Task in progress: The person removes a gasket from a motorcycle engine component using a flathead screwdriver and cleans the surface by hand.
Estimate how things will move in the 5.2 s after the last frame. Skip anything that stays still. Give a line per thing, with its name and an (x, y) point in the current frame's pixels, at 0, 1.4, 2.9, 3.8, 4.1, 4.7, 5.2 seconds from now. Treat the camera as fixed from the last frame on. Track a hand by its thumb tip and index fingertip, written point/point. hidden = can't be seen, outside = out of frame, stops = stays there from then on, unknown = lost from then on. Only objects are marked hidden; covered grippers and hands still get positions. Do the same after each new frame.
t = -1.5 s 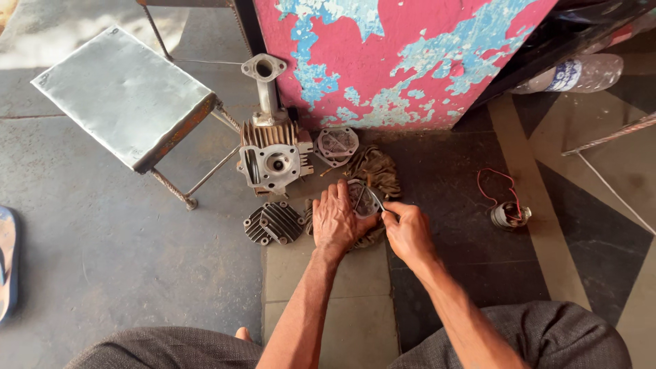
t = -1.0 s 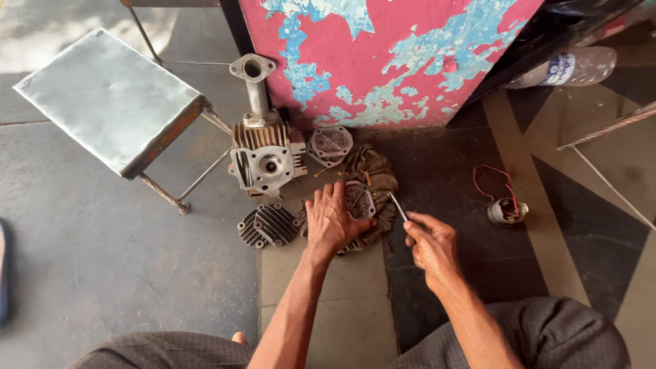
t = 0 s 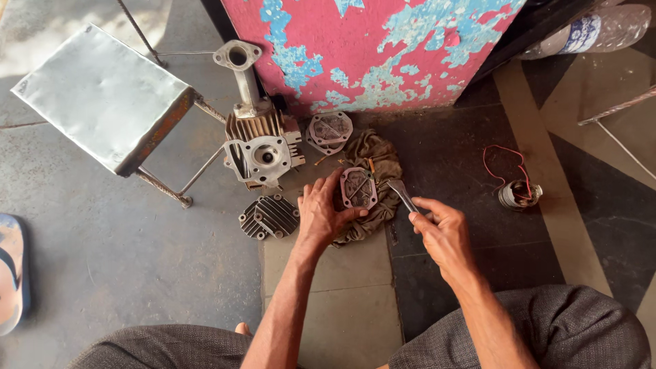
flat metal scraper tool: (409, 203) (399, 208) (404, 202) (434, 146) (423, 158) (403, 152) (389, 143)
left hand: (367, 218)/(340, 168) (366, 216)/(340, 174) (370, 217)/(332, 179) (359, 201)/(336, 181) (374, 214)/(337, 182) (369, 217)/(337, 187) (367, 217)/(337, 188)
right hand: (411, 217)/(412, 201) (401, 224)/(403, 206) (407, 218)/(409, 200) (408, 157)/(407, 165) (399, 167)/(400, 167) (377, 158)/(384, 155) (366, 157)/(370, 156)

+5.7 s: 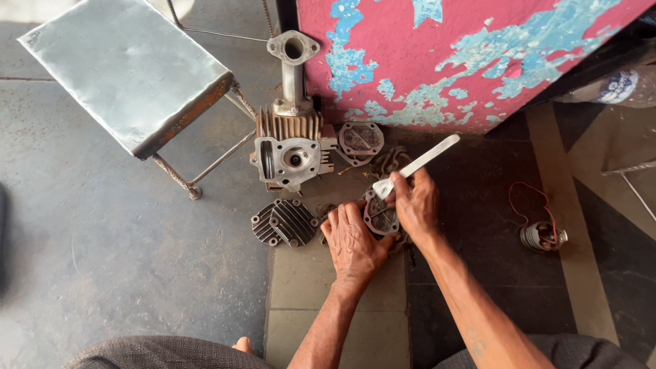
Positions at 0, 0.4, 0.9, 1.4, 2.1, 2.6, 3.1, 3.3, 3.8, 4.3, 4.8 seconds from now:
flat metal scraper tool: (415, 165) (411, 163) (407, 162) (403, 159) (388, 172) (462, 195) (430, 210) (436, 216) (433, 221) (466, 190) (426, 182)
left hand: (391, 238)/(363, 204) (389, 238)/(360, 205) (390, 237)/(360, 205) (390, 236)/(358, 204) (388, 236)/(356, 203) (373, 199)/(352, 184) (373, 200)/(365, 190) (372, 200)/(364, 189) (371, 200)/(363, 188) (389, 236)/(366, 180) (386, 239)/(369, 181)
right hand: (392, 176)/(396, 176) (391, 174)/(394, 178) (384, 177)/(388, 178) (380, 183)/(383, 185) (374, 193)/(377, 194) (433, 205)/(434, 204) (406, 216)/(414, 210) (405, 219)/(410, 216) (398, 221)/(407, 218) (435, 204)/(437, 203) (407, 200)/(411, 200)

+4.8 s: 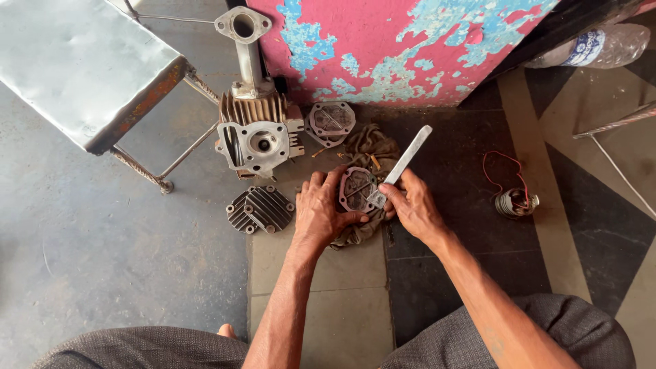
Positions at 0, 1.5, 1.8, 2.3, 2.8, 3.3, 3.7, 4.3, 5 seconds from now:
flat metal scraper tool: (402, 164) (412, 178) (409, 178) (404, 178) (405, 177) (425, 172) (417, 170) (410, 174) (413, 183)
right hand: (384, 184)/(389, 184) (388, 191)/(393, 192) (385, 193)/(391, 194) (385, 192)/(388, 193) (385, 192)/(389, 194) (400, 182)/(403, 186) (392, 186)/(396, 187) (385, 189)/(387, 193) (385, 195)/(389, 196)

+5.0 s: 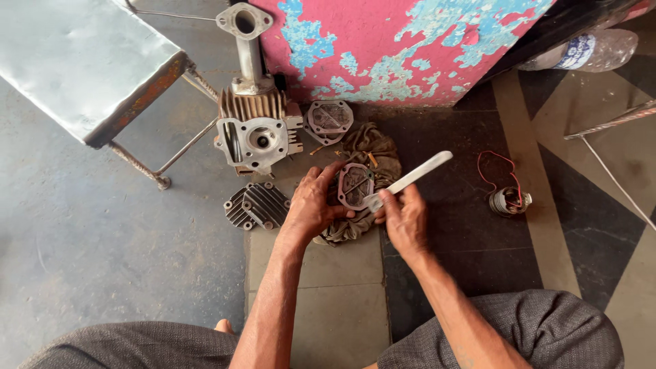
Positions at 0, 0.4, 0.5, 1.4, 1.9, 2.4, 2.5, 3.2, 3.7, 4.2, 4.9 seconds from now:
flat metal scraper tool: (409, 178) (402, 187) (402, 186) (461, 199) (453, 190) (422, 174) (413, 184) (393, 217) (393, 217) (392, 214) (381, 201)
left hand: (351, 219)/(342, 163) (352, 219)/(342, 162) (351, 219)/(341, 162) (373, 211)/(327, 166) (373, 213)/(337, 178) (370, 212)/(336, 168) (370, 211)/(335, 169) (370, 209)/(334, 167) (366, 210)/(336, 160) (368, 207)/(333, 172) (367, 206)/(334, 177)
right hand: (381, 190)/(385, 192) (377, 195)/(380, 196) (378, 194)/(379, 195) (440, 200)/(439, 192) (475, 190)/(457, 186) (443, 207)/(430, 188) (436, 213)/(422, 193) (399, 232)/(396, 223) (394, 231)/(396, 216) (395, 230)/(396, 216) (391, 216)/(394, 205)

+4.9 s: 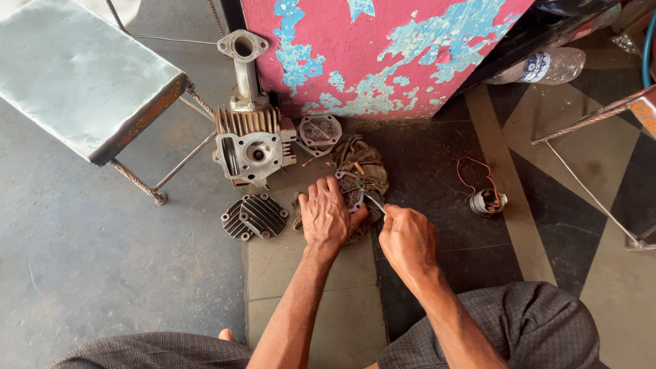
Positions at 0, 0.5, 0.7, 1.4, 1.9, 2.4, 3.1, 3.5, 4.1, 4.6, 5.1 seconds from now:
flat metal scraper tool: (377, 204) (373, 202) (371, 201) (387, 187) (381, 203) (377, 200) (370, 199) (370, 194) (388, 208) (382, 207) (377, 205)
right hand: (388, 217)/(389, 207) (380, 211)/(380, 206) (376, 207)/(375, 213) (392, 194)/(394, 188) (391, 211)/(392, 204) (387, 209)/(386, 208) (380, 208)/(378, 214) (374, 205)/(372, 208) (398, 217)/(399, 209) (392, 217)/(391, 212) (385, 216)/(384, 214)

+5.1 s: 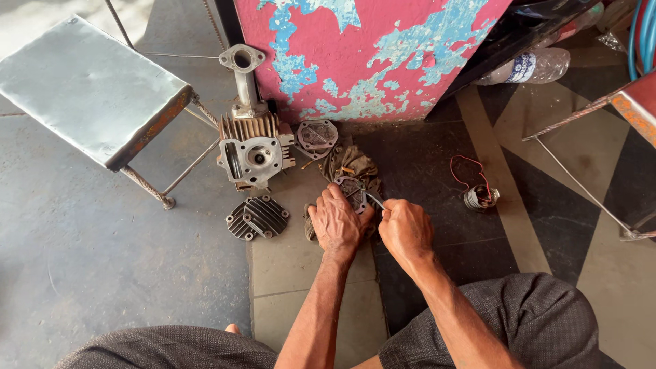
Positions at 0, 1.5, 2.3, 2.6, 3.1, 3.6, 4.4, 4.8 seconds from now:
flat metal scraper tool: (377, 202) (392, 184) (405, 199) (394, 205) (387, 210) (379, 205) stops
right hand: (386, 212)/(385, 210) (398, 200)/(399, 190) (411, 207)/(411, 199) (402, 215)/(399, 205) (398, 221)/(394, 212) (390, 213)/(387, 208) stops

